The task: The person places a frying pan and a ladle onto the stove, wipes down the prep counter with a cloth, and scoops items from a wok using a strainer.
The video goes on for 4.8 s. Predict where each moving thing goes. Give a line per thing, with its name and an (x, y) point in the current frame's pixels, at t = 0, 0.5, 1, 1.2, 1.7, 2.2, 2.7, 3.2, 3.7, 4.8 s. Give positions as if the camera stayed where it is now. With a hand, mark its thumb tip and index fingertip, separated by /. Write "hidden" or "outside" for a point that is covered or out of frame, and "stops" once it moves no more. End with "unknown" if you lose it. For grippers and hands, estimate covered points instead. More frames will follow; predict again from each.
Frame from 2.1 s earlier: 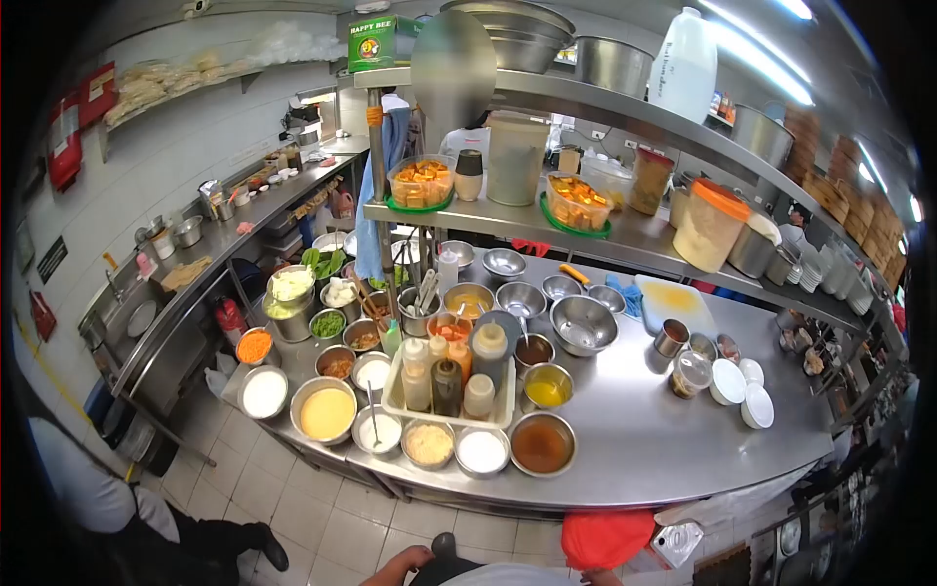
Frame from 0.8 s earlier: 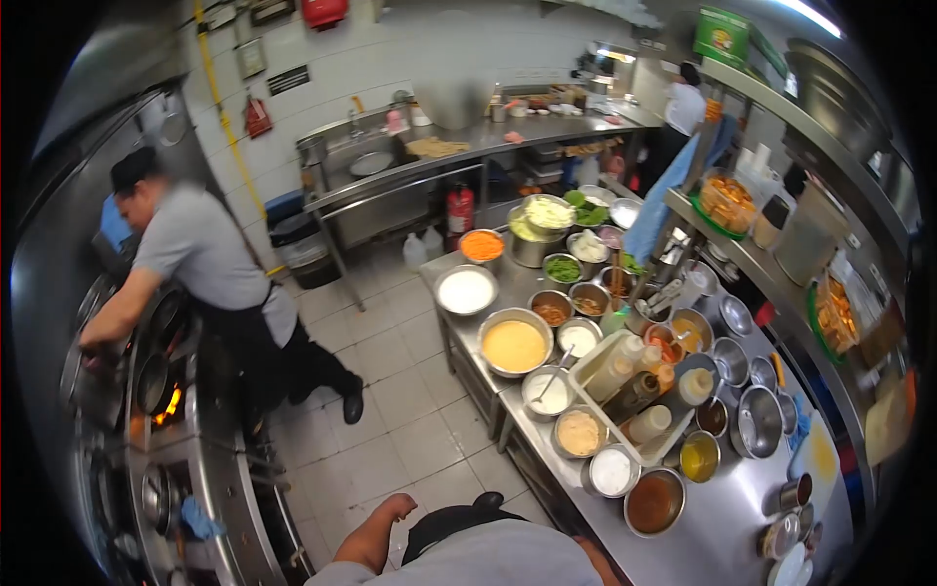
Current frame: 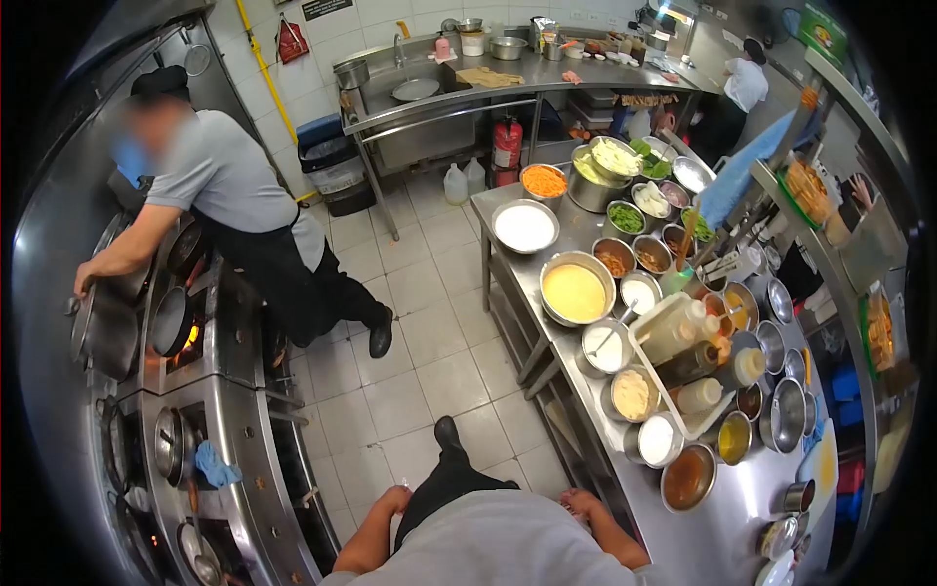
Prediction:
left hand: (411, 495)/(412, 496) (361, 395)/(359, 406) (417, 250)/(409, 260) (415, 203)/(406, 210) (411, 77)/(408, 78) (407, 57)/(410, 60) (405, 61)/(405, 63) (401, 60)/(403, 61) (412, 39)/(417, 42) (645, 102)/(652, 104)
right hand: (560, 493)/(560, 496) (471, 356)/(472, 349) (437, 197)/(432, 194) (457, 138)/(454, 137) (491, 118)/(489, 116) (491, 122)/(491, 126) (501, 166)/(500, 170) (496, 175)/(499, 183) (545, 175)/(544, 183) (669, 91)/(670, 96)

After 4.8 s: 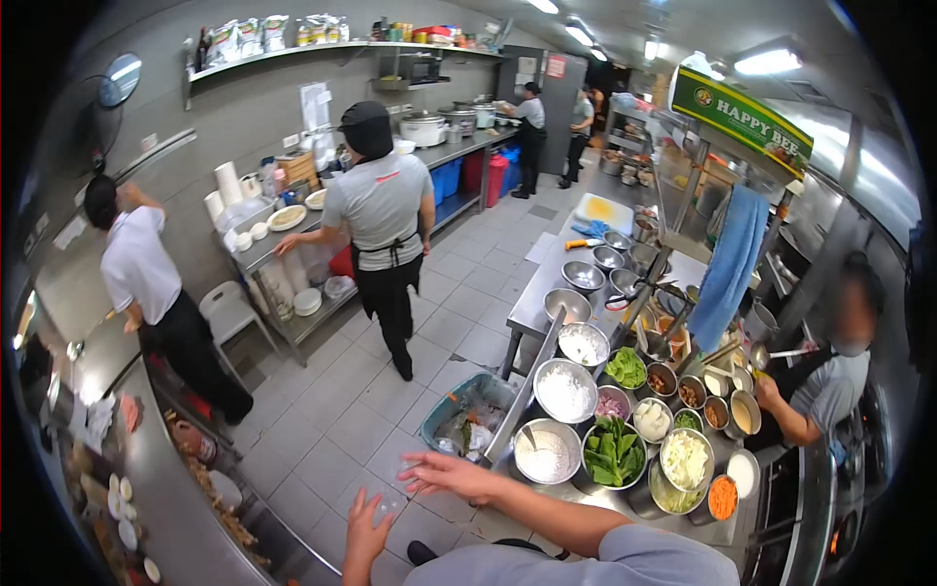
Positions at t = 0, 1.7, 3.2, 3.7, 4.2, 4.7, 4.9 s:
left hand: (393, 514)/(380, 498) (370, 367)/(370, 369) (362, 407)/(362, 411) (379, 436)/(380, 439) (422, 482)/(424, 481) (489, 535)/(493, 532) (516, 564)/(521, 562)
right hand: (428, 458)/(409, 455) (489, 352)/(496, 352) (484, 353)/(499, 361) (470, 350)/(478, 354) outside outside outside

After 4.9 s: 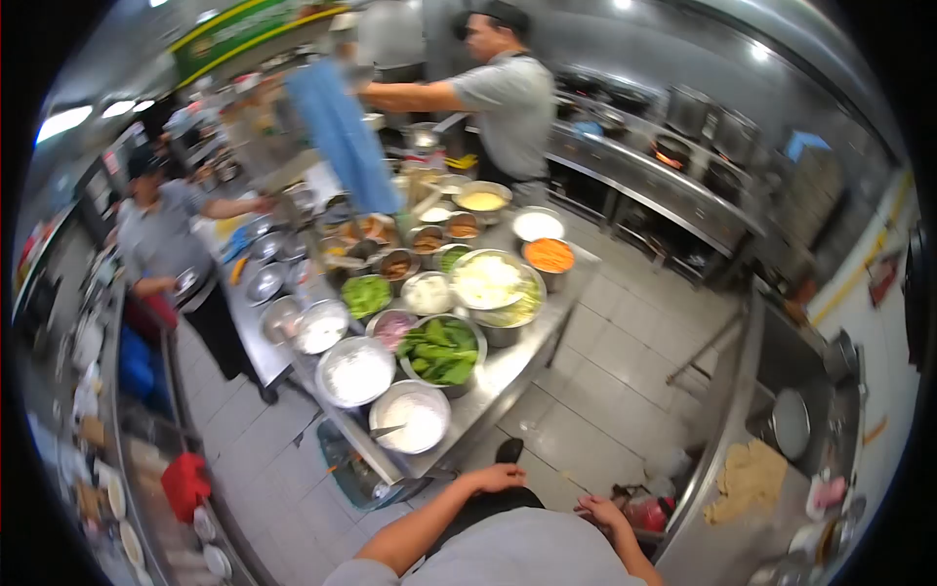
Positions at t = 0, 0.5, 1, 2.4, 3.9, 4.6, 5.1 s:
left hand: (527, 477)/(526, 470) (628, 364)/(628, 363) (624, 393)/(622, 397) (628, 305)/(625, 312) (629, 302)/(628, 308) (617, 321)/(614, 330) (621, 256)/(620, 266)
right hand: (582, 497)/(579, 499) (618, 447)/(617, 451) (656, 427)/(654, 429) (699, 326)/(693, 329) (686, 227)/(683, 229) (641, 239)/(641, 242) (640, 241)/(641, 244)

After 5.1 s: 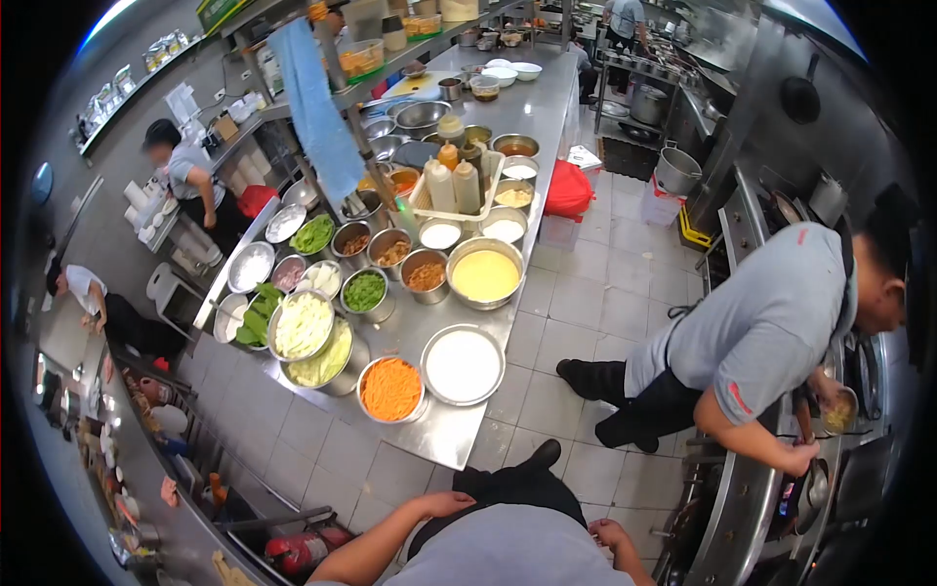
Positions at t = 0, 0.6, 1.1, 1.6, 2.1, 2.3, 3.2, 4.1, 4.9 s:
small steel bowl: hidden hidden hidden hidden hidden hidden hidden (536, 97) (496, 79)
left hand: (476, 499)/(477, 501) (624, 366)/(617, 369) (594, 339)/(587, 340) (588, 249)/(586, 252) (600, 233)/(593, 238) (599, 208)/(593, 215) (599, 149)/(596, 151) (578, 99)/(577, 99) (520, 98)/(514, 96)
right hand: (591, 523)/(589, 524) (634, 467)/(634, 467) (643, 408)/(639, 410) (667, 333)/(665, 338) (685, 275)/(683, 281) (698, 256)/(697, 259) (666, 186)/(665, 189) (636, 145)/(636, 148) (622, 139)/(622, 142)

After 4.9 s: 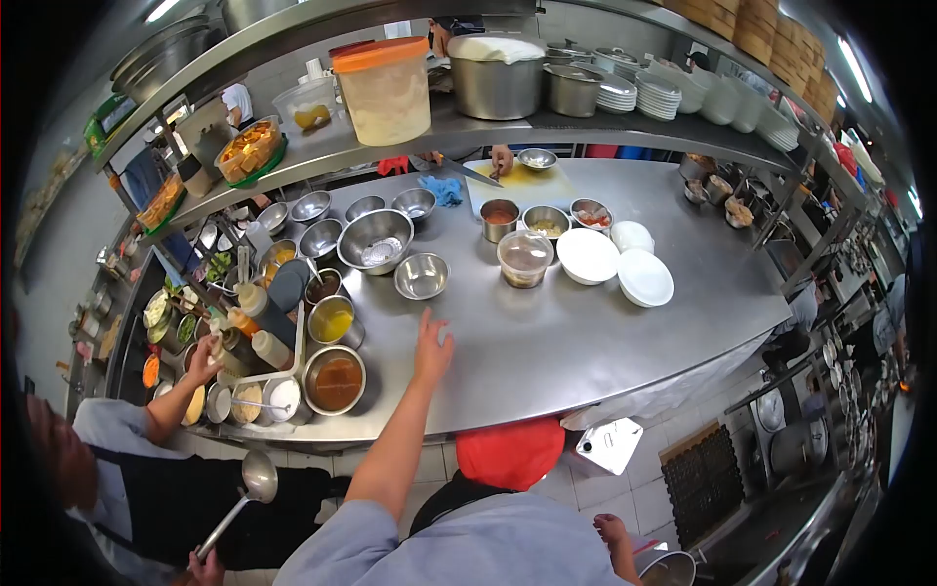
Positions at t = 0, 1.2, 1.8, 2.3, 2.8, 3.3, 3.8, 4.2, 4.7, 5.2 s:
small steel bowl: (422, 275) (418, 196) (410, 202) stops
left hand: (448, 333)/(445, 322) (439, 203)/(430, 205) (547, 407)/(551, 405) (477, 391)/(478, 384) (472, 399)/(473, 390) (465, 400)/(467, 393) (458, 400)/(462, 394) stops
right hand: (595, 515)/(595, 515) (558, 552)/(559, 552) (573, 513)/(574, 512) (602, 503)/(601, 503) (610, 508)/(610, 508) (581, 500)/(583, 499) (562, 492)/(564, 492) (558, 481)/(560, 483) (551, 492)/(554, 490) (550, 489)/(554, 489)

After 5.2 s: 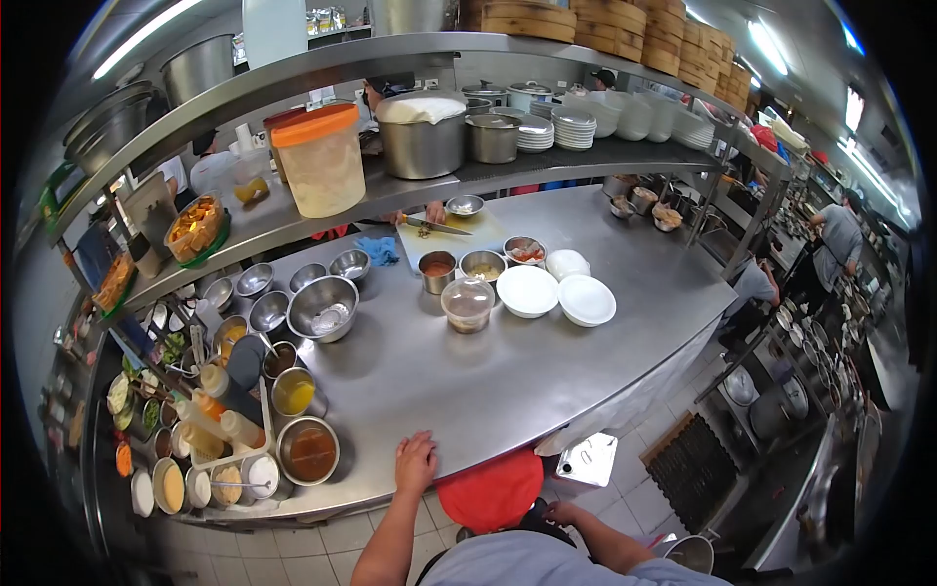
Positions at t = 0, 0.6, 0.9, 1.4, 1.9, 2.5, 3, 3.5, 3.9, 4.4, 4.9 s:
right hand: (542, 514)/(545, 513) (542, 514)/(544, 515) (540, 513)/(540, 513) (548, 515)/(551, 515) (547, 518)/(549, 516) (548, 517)/(551, 517) (547, 519)/(549, 517) (547, 518)/(550, 517) (549, 518)/(550, 516) (549, 518)/(551, 516) (563, 500)/(564, 499)

